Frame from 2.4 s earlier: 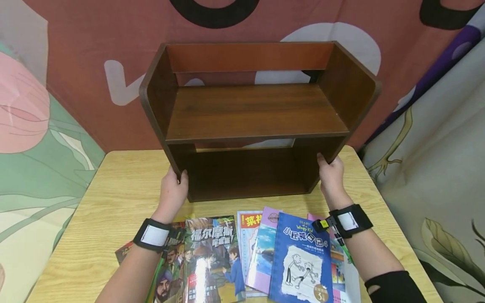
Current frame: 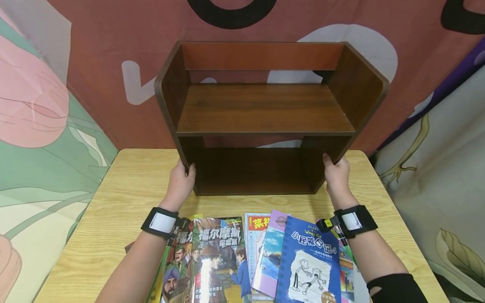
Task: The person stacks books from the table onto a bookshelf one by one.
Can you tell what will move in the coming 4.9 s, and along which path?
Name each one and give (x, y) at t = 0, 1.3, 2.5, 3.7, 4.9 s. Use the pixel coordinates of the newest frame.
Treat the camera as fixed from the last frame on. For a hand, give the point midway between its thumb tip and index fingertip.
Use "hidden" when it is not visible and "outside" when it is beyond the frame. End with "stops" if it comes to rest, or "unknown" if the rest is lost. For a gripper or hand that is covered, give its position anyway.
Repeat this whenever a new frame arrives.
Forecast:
green and blue detective comic book: (221, 260) (221, 260) (218, 260) (220, 257) (229, 234)
left hand: (194, 161) (211, 217) (212, 239) (202, 238) (214, 253)
right hand: (329, 150) (317, 179) (210, 289) (212, 283) (243, 255)

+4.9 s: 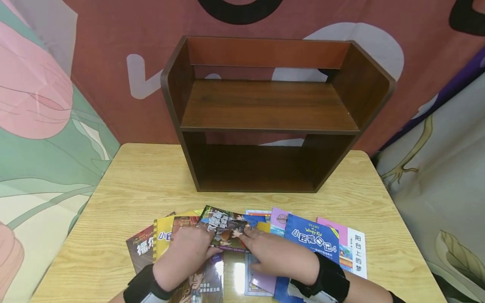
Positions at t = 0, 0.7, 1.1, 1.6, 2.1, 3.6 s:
green and blue detective comic book: (231, 231) (235, 227) (238, 222) (253, 190) (274, 152) (282, 97)
left hand: (216, 249) (221, 234) (220, 227) (232, 200) (255, 163) (261, 107)
right hand: (245, 251) (256, 233) (259, 226) (283, 196) (305, 157) (309, 104)

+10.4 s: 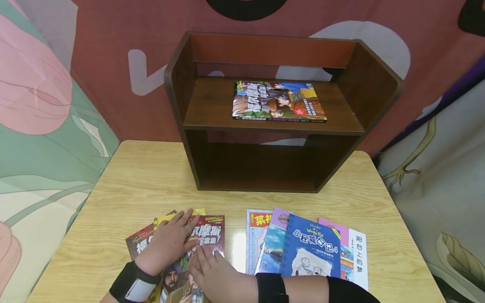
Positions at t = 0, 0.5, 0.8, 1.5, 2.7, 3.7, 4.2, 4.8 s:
dark red detective comic book: (194, 260) (195, 256) (197, 253) (201, 243) (207, 235) (213, 228) (228, 216) (243, 198)
left hand: (200, 231) (196, 230) (192, 228) (182, 255) (203, 246) (206, 231) (220, 219) (237, 200)
right hand: (197, 279) (202, 281) (201, 280) (214, 267) (222, 245) (233, 225) (246, 215) (261, 199)

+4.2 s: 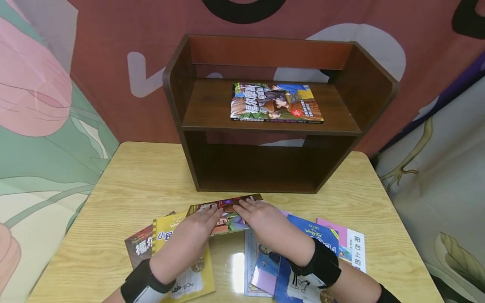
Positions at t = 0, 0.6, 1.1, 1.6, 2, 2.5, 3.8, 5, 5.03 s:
dark red detective comic book: (227, 216) (242, 198) (252, 179) (263, 168) (261, 174) (260, 178) (260, 172) stops
left hand: (218, 219) (235, 201) (248, 179) (255, 170) (254, 177) (256, 187) (257, 180) (257, 176) (257, 176)
right hand: (245, 215) (259, 200) (271, 179) (276, 170) (275, 177) (270, 188) (268, 179) unknown

